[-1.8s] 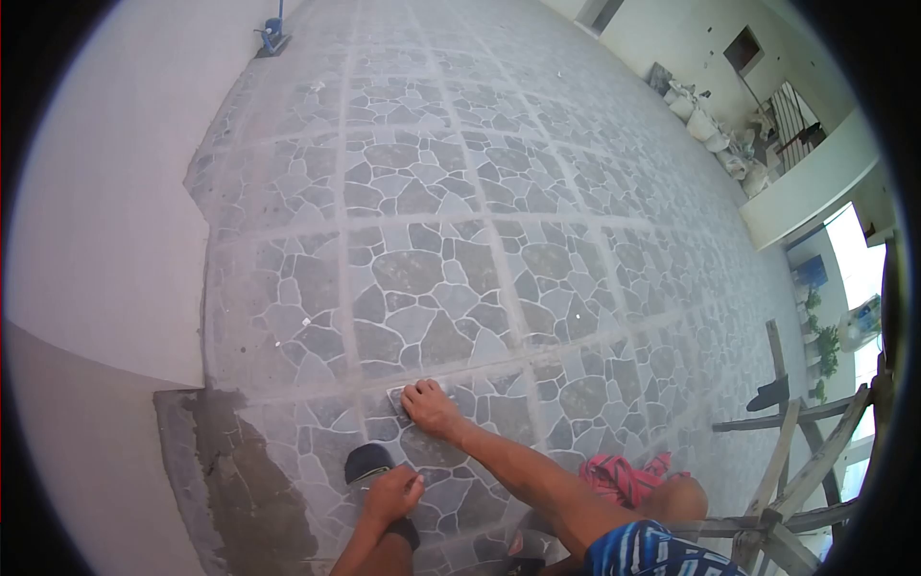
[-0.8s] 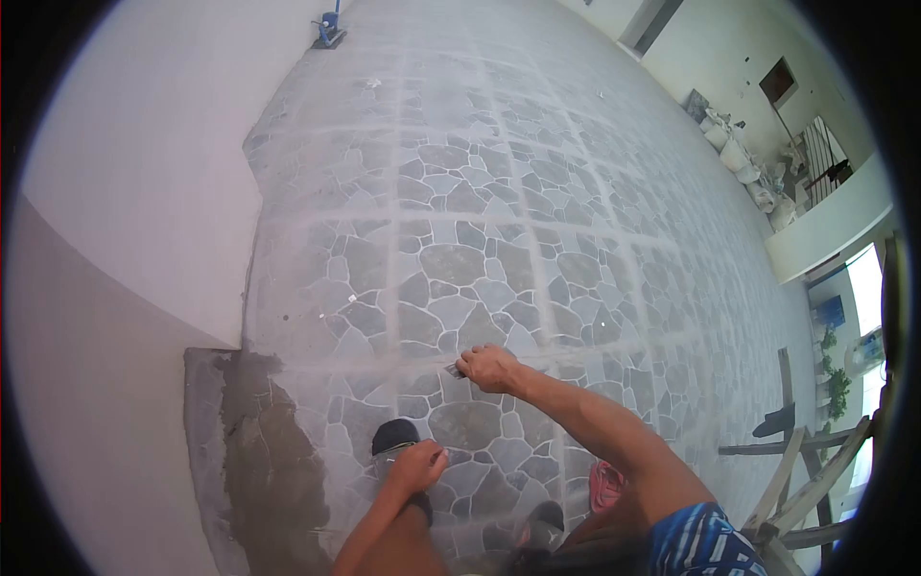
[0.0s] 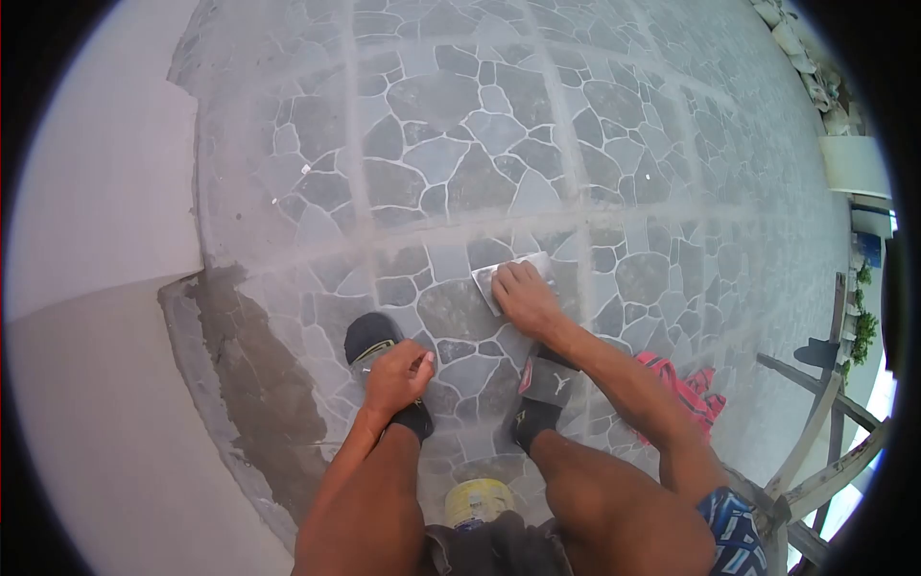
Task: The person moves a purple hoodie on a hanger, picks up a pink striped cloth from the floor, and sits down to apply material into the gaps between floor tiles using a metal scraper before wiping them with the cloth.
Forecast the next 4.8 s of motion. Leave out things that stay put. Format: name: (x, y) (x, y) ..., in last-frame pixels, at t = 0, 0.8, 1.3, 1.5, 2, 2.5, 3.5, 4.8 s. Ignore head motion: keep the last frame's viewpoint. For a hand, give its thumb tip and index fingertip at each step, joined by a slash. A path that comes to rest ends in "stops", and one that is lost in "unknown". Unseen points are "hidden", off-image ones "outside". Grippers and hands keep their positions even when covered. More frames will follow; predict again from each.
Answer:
flat metal scraper: (504, 281) (467, 247) (463, 269) (445, 247) (501, 266) (535, 235) (570, 235) (604, 294)
right hand: (503, 293)/(499, 279) (461, 262)/(460, 254) (449, 276)/(449, 269) (435, 261)/(435, 254) (495, 269)/(494, 263) (532, 253)/(531, 245) (568, 249)/(562, 235) (601, 270)/(605, 274)

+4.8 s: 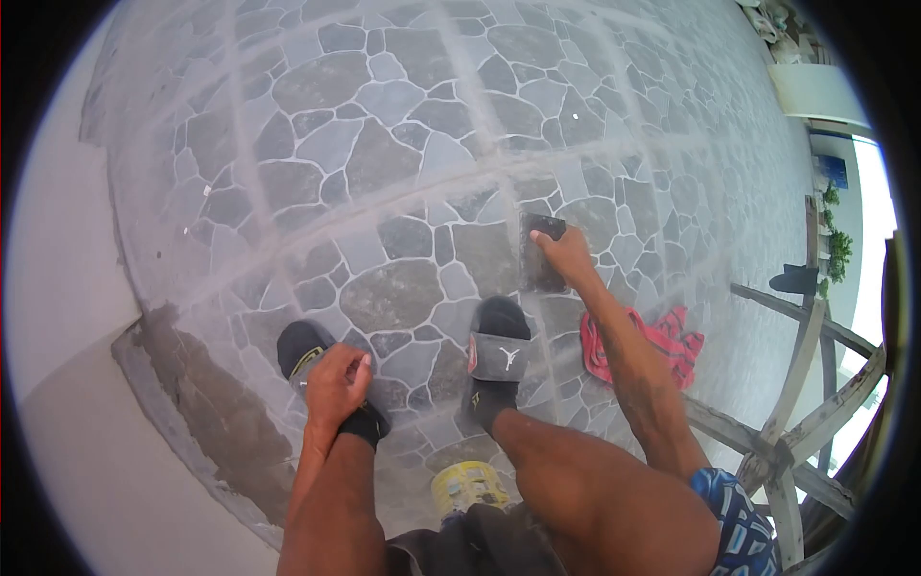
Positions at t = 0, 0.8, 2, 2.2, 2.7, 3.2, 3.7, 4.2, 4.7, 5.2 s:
flat metal scraper: (543, 252) (536, 241) (357, 347) (345, 350) (340, 345) stops
pink striped cloth: (651, 347) (651, 347) (635, 355) (626, 355) (590, 284) (586, 256) (594, 310) (578, 242) (591, 239) (571, 267)
left hand: (366, 359)/(362, 360) (369, 360)/(363, 363) (339, 355)/(337, 336) (327, 355)/(325, 335) (318, 351)/(315, 331) (317, 354)/(313, 332) stops
right hand: (533, 227)/(540, 230) (527, 215)/(532, 215) (572, 374)/(583, 359) (546, 387)/(547, 369) (524, 301)/(521, 277) (512, 231)/(507, 208) (554, 368)/(551, 341) (532, 273)/(532, 245) (523, 238)/(529, 212) (504, 293)/(505, 270)

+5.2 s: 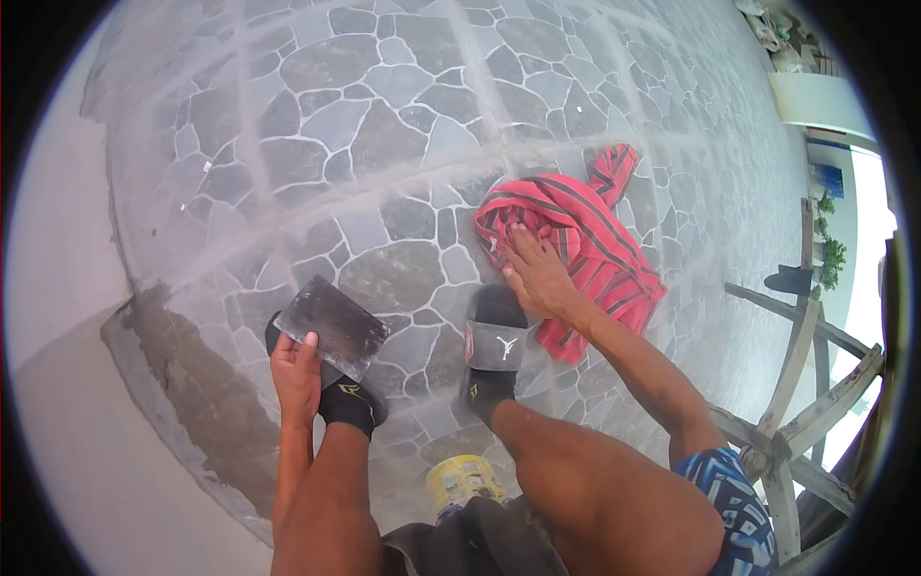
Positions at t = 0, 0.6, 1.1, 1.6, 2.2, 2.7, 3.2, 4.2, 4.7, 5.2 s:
flat metal scraper: (332, 327) (320, 329) (315, 324) (320, 323) (318, 335) (298, 356) (294, 368) (298, 383) stops
pink striped cloth: (578, 248) (574, 249) (576, 200) (553, 202) (521, 215) (450, 225) (439, 218) (454, 199) (369, 224) (423, 207)
left hand: (310, 335)/(306, 312) (295, 336)/(291, 314) (295, 331)/(292, 309) (299, 331)/(296, 308) (296, 340)/(296, 316) (278, 361)/(277, 335) (273, 375)/(270, 349) (278, 388)/(277, 362) stops
right hand: (507, 277)/(507, 254) (541, 143)/(549, 145) (511, 156)/(513, 138) (456, 180)/(451, 164) (399, 202)/(391, 188) (306, 257)/(302, 235) (296, 248)/(292, 226) (327, 203)/(323, 171) (269, 281)/(253, 264) (296, 205)/(298, 183)

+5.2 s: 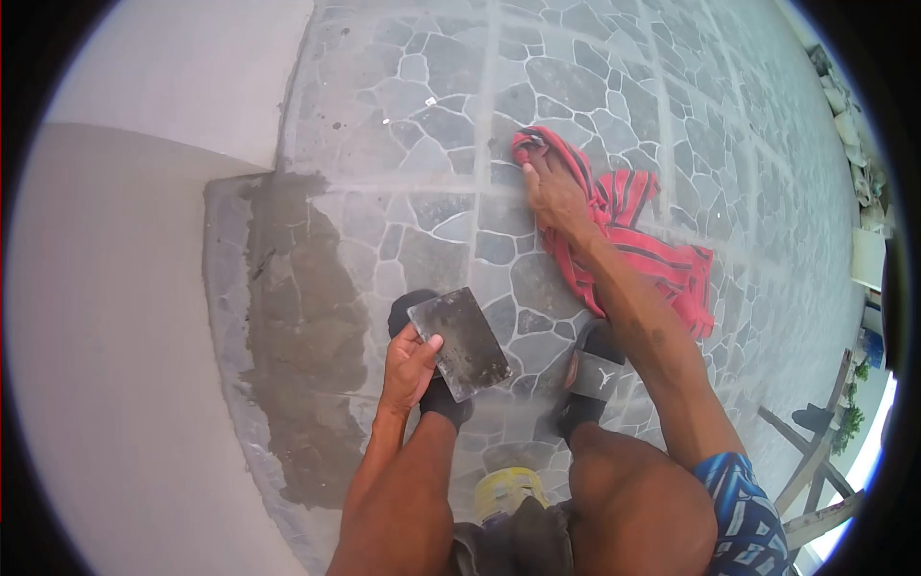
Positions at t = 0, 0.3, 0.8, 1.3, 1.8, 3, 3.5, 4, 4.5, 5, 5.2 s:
pink striped cloth: (627, 242) (669, 295) (628, 216) (598, 209) (597, 197) (596, 184) (597, 203) (588, 206) (594, 182) (592, 181) (578, 198)
right hand: (526, 185)/(527, 167) (628, 218)/(644, 213) (491, 178)/(498, 153) (484, 213)/(479, 178) (481, 189)/(482, 154) (470, 165)/(484, 141) (471, 193)/(475, 160) (475, 210)/(483, 177) (472, 165)/(483, 140) (469, 166)/(479, 146) (470, 203)/(464, 179)

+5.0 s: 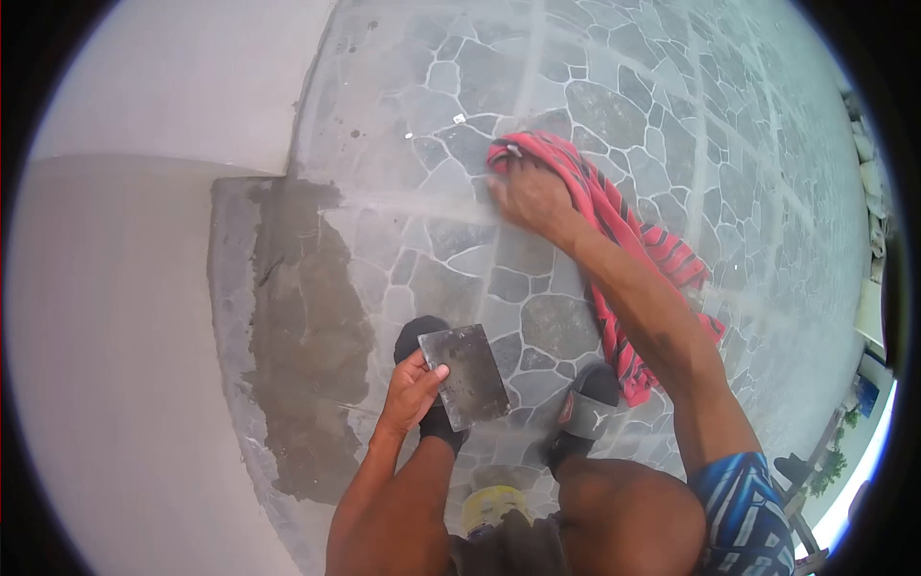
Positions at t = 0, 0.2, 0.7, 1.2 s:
pink striped cloth: (619, 232) (602, 250) (576, 247) (541, 224)
right hand: (493, 198)/(506, 176) (490, 240)/(486, 212) (448, 266)/(445, 241) (412, 247)/(405, 225)

